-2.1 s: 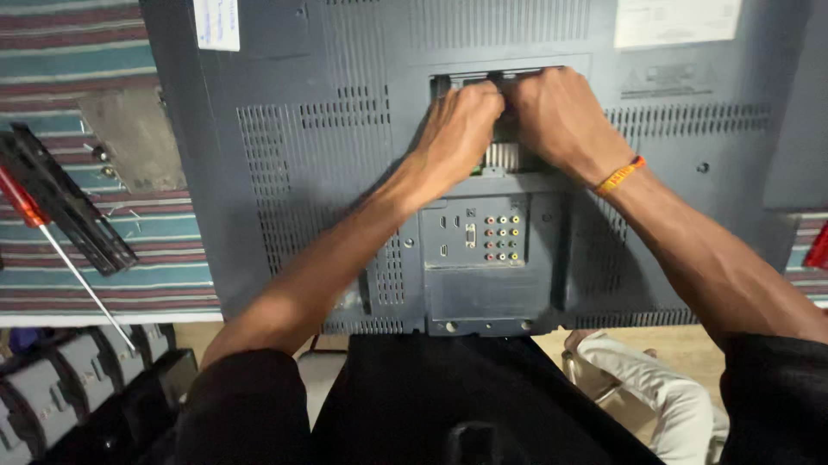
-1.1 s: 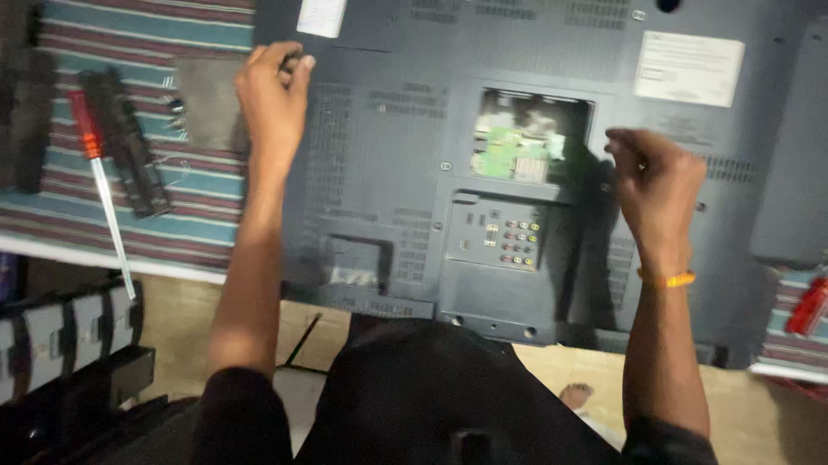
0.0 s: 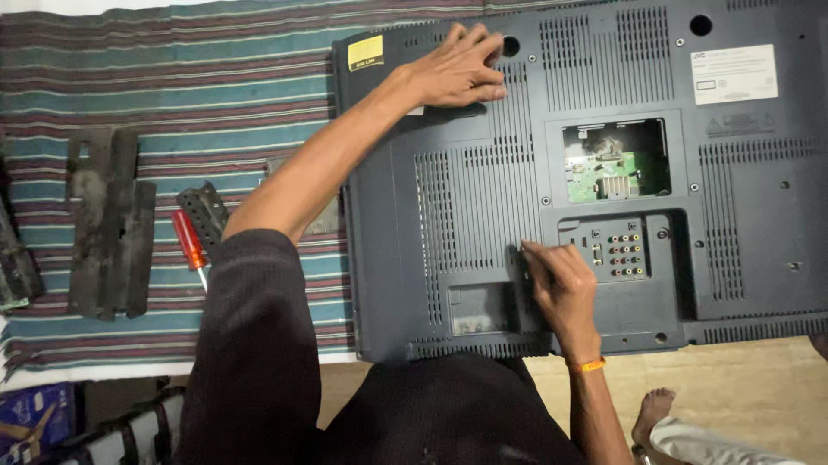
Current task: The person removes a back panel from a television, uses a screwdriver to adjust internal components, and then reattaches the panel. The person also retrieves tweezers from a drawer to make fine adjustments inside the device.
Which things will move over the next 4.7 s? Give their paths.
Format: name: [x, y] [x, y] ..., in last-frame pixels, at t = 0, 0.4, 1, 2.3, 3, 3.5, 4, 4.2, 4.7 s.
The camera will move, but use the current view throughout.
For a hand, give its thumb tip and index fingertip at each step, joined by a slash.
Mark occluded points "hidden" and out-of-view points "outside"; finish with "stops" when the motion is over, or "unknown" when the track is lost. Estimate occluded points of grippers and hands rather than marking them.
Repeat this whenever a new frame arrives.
small gray plastic access cover: [442, 102] [390, 105] [366, 99] stops
left hand: [509, 96]/[489, 91] [422, 74]/[394, 68] [428, 107]/[430, 101] [421, 111]/[424, 108] [424, 109]/[428, 106] [427, 110]/[429, 107] [426, 108]/[428, 105] [427, 109]/[434, 105] [430, 120]/[424, 107]
right hand: [530, 257]/[525, 241] [527, 249]/[525, 235] [472, 173]/[466, 158] [533, 97]/[528, 91] [464, 123]/[455, 87] [467, 124]/[465, 92] [464, 127]/[457, 98] [465, 128]/[459, 99] [458, 124]/[449, 92]

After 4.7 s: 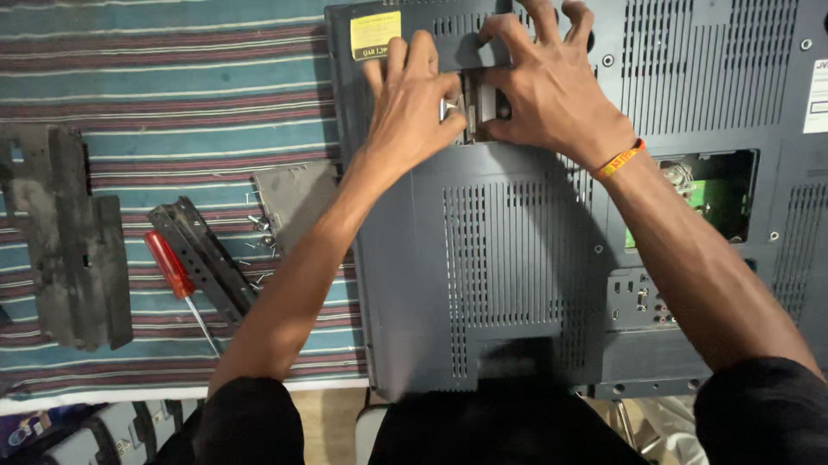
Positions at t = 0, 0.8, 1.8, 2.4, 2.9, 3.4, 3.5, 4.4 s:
right hand: [491, 126]/[482, 85] [491, 132]/[485, 94] [486, 134]/[481, 91] [480, 134]/[482, 92] [483, 130]/[483, 92] [482, 134]/[489, 101] [480, 136]/[489, 99] [481, 132]/[482, 90]

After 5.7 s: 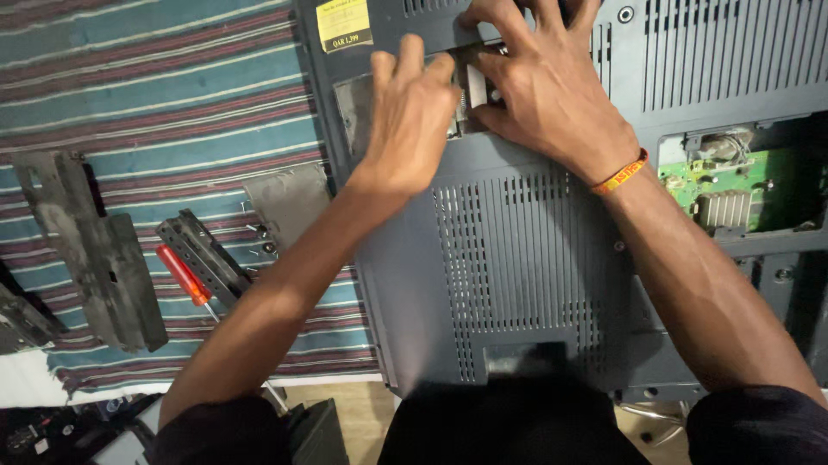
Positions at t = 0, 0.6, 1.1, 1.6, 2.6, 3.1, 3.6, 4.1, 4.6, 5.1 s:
shorter red-handled screwdriver: hidden hidden hidden hidden outside outside outside outside [526, 70] [505, 94]
left hand: [444, 106]/[446, 98] [433, 104]/[441, 91] [463, 105]/[445, 101] [450, 102]/[427, 98] [429, 76]/[429, 75] [358, 194]/[345, 173] [392, 243]/[379, 217] [427, 210]/[402, 194] [421, 93]/[400, 68] [432, 111]/[415, 88]
right hand: [483, 112]/[485, 73] [485, 109]/[483, 73] [493, 108]/[489, 60] [740, 30]/[761, 4] outside outside outside unknown

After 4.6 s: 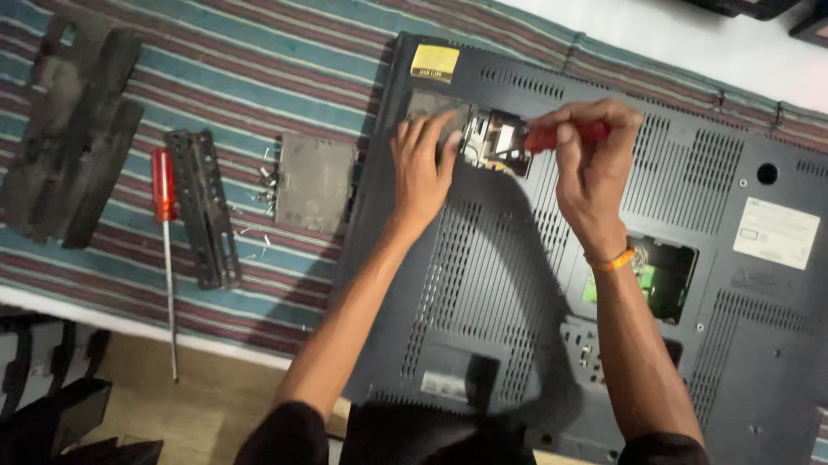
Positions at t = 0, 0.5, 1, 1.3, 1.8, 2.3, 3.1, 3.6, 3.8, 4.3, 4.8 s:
shorter red-handled screwdriver: [549, 137] [536, 141] [504, 110] [504, 110] hidden hidden hidden [491, 98] [531, 74] [532, 98] [533, 107]
left hand: [455, 135]/[449, 112] [457, 151]/[454, 130] [480, 162]/[479, 148] [481, 166]/[478, 152] [445, 171]/[441, 147] [434, 178]/[436, 161] [456, 173]/[457, 159] [472, 167]/[475, 148] [474, 171]/[467, 153] [469, 189]/[448, 165] [469, 188]/[450, 162]
right hand: [567, 122]/[580, 119] [551, 135]/[570, 125] [480, 130]/[495, 104] [483, 136]/[498, 109] [462, 153]/[436, 126] [439, 132]/[432, 113] [453, 120]/[442, 104] [477, 138]/[472, 76] [506, 111]/[529, 63] [512, 121]/[548, 72] [505, 133]/[535, 88]

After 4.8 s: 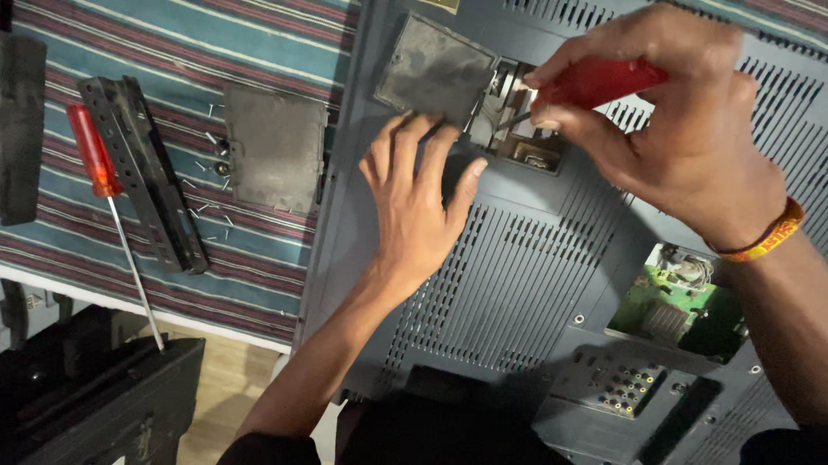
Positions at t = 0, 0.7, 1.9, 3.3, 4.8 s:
shorter red-handled screwdriver: [580, 88] [550, 129] [544, 88] [441, 89] [580, 300]
left hand: [479, 167]/[454, 129] [489, 156]/[472, 112] [511, 136]/[507, 118] [456, 144]/[439, 128] [462, 110]/[462, 100]
right hand: [530, 113]/[591, 49] [526, 176]/[550, 124] [500, 124]/[515, 84] [438, 142]/[392, 102] [584, 281]/[640, 257]

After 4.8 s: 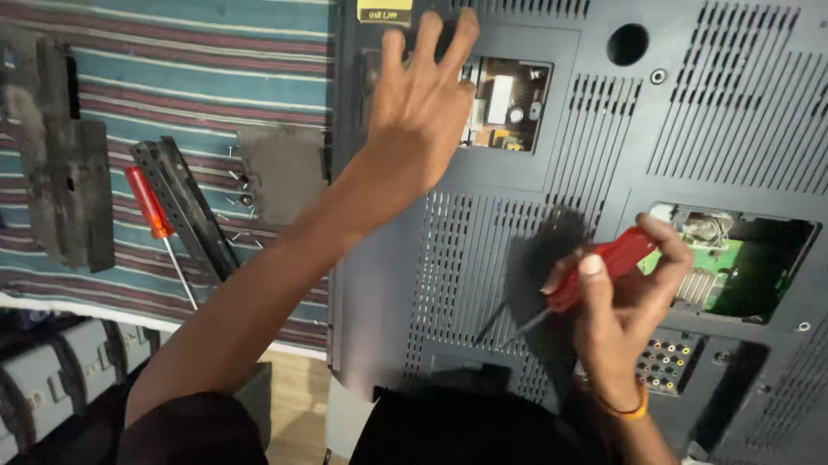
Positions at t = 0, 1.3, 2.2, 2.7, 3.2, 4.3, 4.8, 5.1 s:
shorter red-handled screwdriver: [589, 275] [557, 256] [578, 256] [594, 243] [245, 155] hidden hidden hidden
wooden drawer with gray front: hidden hidden hidden hidden hidden [641, 344] [629, 359] [621, 370]
left hand: [446, 111]/[445, 102] [460, 103]/[458, 97] [438, 128]/[447, 120] [512, 304]/[513, 251] [254, 198]/[263, 195] [525, 395]/[534, 384] [504, 381]/[501, 357] [490, 388]/[480, 365]
right hand: [590, 255]/[644, 223] [546, 235]/[591, 203] [567, 239]/[617, 213] [595, 220]/[648, 187] [414, 278]/[419, 244] [703, 361]/[669, 322] [657, 386]/[637, 360] [634, 396]/[618, 371]

